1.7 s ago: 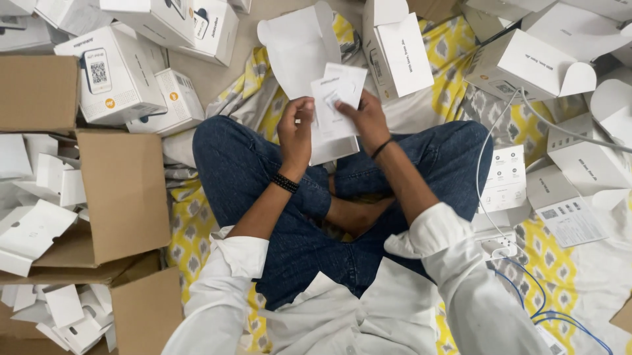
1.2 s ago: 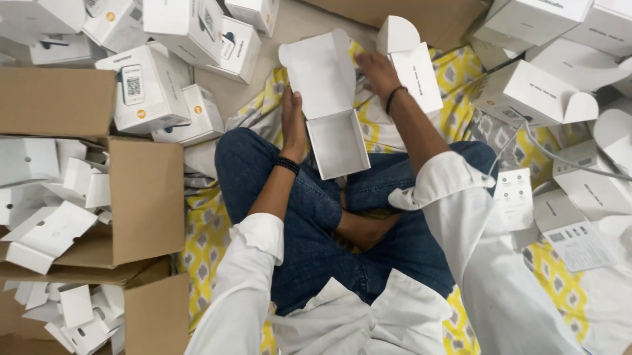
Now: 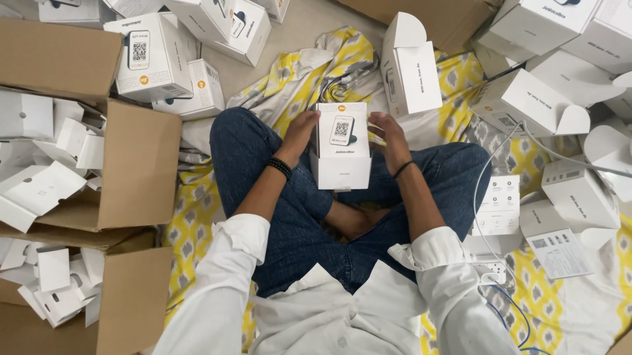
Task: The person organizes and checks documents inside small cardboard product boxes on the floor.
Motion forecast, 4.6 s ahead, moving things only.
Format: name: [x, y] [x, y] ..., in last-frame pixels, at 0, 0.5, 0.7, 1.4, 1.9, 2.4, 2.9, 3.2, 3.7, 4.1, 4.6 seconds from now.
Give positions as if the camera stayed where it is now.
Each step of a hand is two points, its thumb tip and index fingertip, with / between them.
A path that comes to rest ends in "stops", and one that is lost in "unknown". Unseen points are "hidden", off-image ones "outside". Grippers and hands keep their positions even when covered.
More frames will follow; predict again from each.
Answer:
white product box with hinged lid: [343, 146] [147, 62] hidden hidden hidden hidden hidden hidden hidden hidden hidden
white product box with hinged lid: [410, 71] [410, 71] [410, 71] [410, 71] [416, 73] [371, 80] [378, 70] [385, 80] [376, 85] [355, 108] [374, 106]
left hand: [315, 110]/[319, 117] [119, 77]/[32, 39] unknown
right hand: [382, 114]/[369, 116] [163, 12]/outside unknown

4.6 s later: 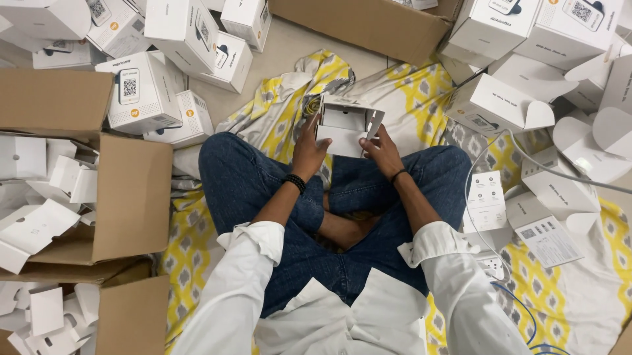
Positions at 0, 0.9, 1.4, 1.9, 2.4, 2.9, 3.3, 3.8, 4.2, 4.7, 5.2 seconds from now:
white product box with hinged lid: [347, 125] [337, 121] [343, 111] [350, 118] stops
folded white cardboard insert: hidden hidden [333, 144] [340, 141] [310, 111] [106, 199] outside hidden hidden hidden hidden
white slotted cardboard tray: hidden hidden hidden hidden [327, 151] [327, 151] [327, 151] [350, 159] [321, 138] [45, 266] hidden
left hand: [332, 140]/[317, 114] [345, 167]/[344, 145] [338, 185]/[332, 173] [328, 157]/[332, 148] [285, 132]/[287, 121] [76, 205]/[63, 188] [74, 198]/[60, 194] [344, 152]/[349, 140] [303, 135]/[298, 113] [40, 288]/[8, 305] [173, 180]/[161, 167]
right hand: [360, 140]/[371, 119] [369, 125]/[359, 127] [332, 132]/[338, 112] [340, 159]/[338, 134] [345, 127]/[331, 105] [127, 191]/[77, 191] [193, 172]/[167, 151] [375, 148]/[378, 135] [351, 126]/[359, 110] [116, 253]/[93, 233] [240, 154]/[234, 147]

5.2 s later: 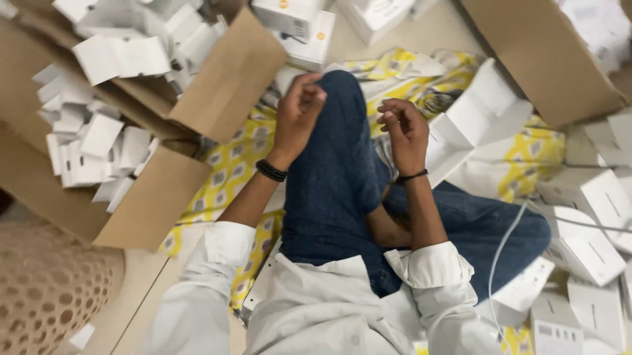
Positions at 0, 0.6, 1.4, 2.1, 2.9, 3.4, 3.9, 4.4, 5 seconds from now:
white product box with hinged lid: [466, 128] [466, 128] [466, 128] [466, 128] [466, 128] [466, 128] [468, 149] [453, 142] [444, 161]
bunch of white leaflets: hidden hidden hidden hidden [497, 168] [506, 169] [615, 105] hidden hidden
left hand: [322, 99]/[318, 80] [446, 160]/[457, 154] [436, 163]/[448, 156] [454, 163]/[458, 161] [452, 133]/[455, 130] [471, 137]/[480, 144] [475, 137]/[464, 107] [487, 102]/[470, 92] [453, 116]/[457, 118]
right hand: [388, 113]/[386, 104] [505, 187]/[503, 179] [497, 185]/[495, 178] [488, 181]/[492, 173] [504, 183]/[508, 177] [490, 179]/[489, 174] [611, 115]/[606, 105] [539, 144]/[513, 142] [544, 161]/[519, 154]

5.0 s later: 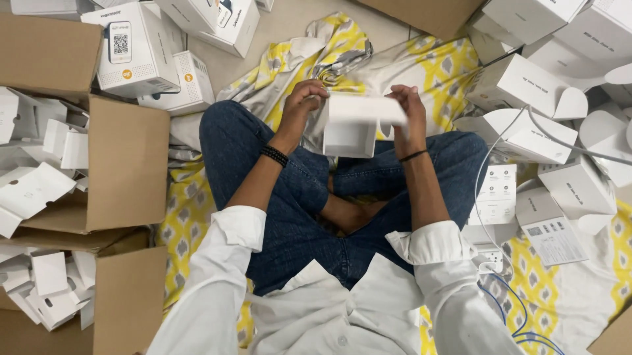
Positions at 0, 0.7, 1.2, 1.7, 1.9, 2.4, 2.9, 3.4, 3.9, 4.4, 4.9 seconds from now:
white product box with hinged lid: [354, 123] [364, 102] outside hidden hidden hidden hidden hidden hidden hidden hidden
white product box with hinged lid: [523, 137] [523, 137] [523, 137] [523, 137] [523, 137] [529, 137] [506, 111] [438, 29] [371, 73] [335, 83] [339, 79]
left hand: [315, 93]/[324, 90] [318, 95]/[314, 77] outside [27, 44]/[49, 25] [279, 70]/[288, 61] [492, 127]/[492, 106] [481, 86]/[486, 77] [432, 47]/[441, 48] [357, 34]/[362, 38] [274, 83]/[272, 64] [326, 121]/[315, 109]
right hand: [413, 88]/[393, 92] [406, 90]/[386, 86] [128, 81]/[113, 65] [215, 73]/[206, 77] [354, 58]/[355, 44] [569, 152]/[578, 148] [525, 128]/[529, 127] [450, 70]/[473, 43] [373, 132]/[373, 115] [336, 139]/[332, 115] [346, 123]/[341, 87]

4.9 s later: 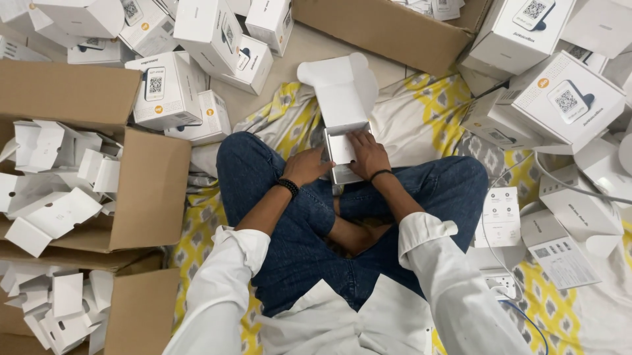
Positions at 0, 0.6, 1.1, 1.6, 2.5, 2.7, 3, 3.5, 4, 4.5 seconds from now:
folded white cardboard insert: [342, 149] [319, 125] [34, 167] [7, 245] [7, 245] [7, 245] [7, 245] [7, 245] hidden hidden
white slotted cardboard tray: hidden [338, 164] [338, 164] [338, 164] [312, 133] [231, 153] [54, 270] [19, 344] hidden hidden
left hand: [334, 166]/[323, 154] [308, 152]/[285, 107] [33, 203]/[68, 187] [247, 140]/[252, 129] [309, 155]/[307, 146] [238, 181]/[240, 172] [90, 287]/[82, 278] [129, 240]/[86, 236] [355, 150]/[358, 137] [355, 156]/[359, 141]
right hand: [353, 166]/[348, 134] [319, 150]/[326, 94] [211, 150]/[207, 120] [300, 132]/[298, 120] [351, 146]/[353, 131] [275, 156]/[269, 138] [143, 244]/[130, 230] [172, 209]/[164, 208] [377, 142]/[374, 138] [386, 148]/[382, 145]

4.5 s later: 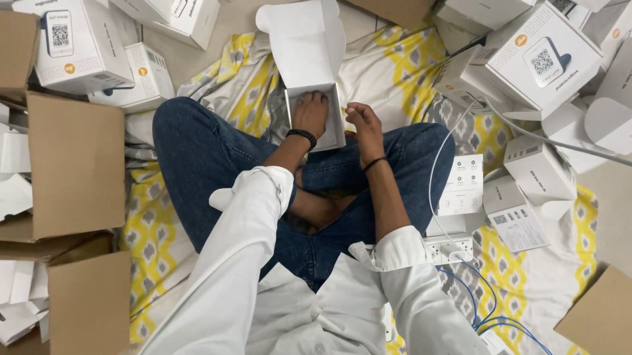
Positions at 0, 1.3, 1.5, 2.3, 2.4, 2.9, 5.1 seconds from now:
left hand: [319, 118]/[323, 101] [294, 105]/[295, 100] [278, 95]/[280, 93] [302, 96]/[318, 91] [310, 101]/[324, 94] [276, 79]/[267, 65] outside
right hand: [350, 110]/[346, 107] [326, 118]/[327, 112] [353, 106]/[351, 99] [328, 110]/[329, 98] [321, 108]/[323, 96] outside [263, 70]/[254, 74]

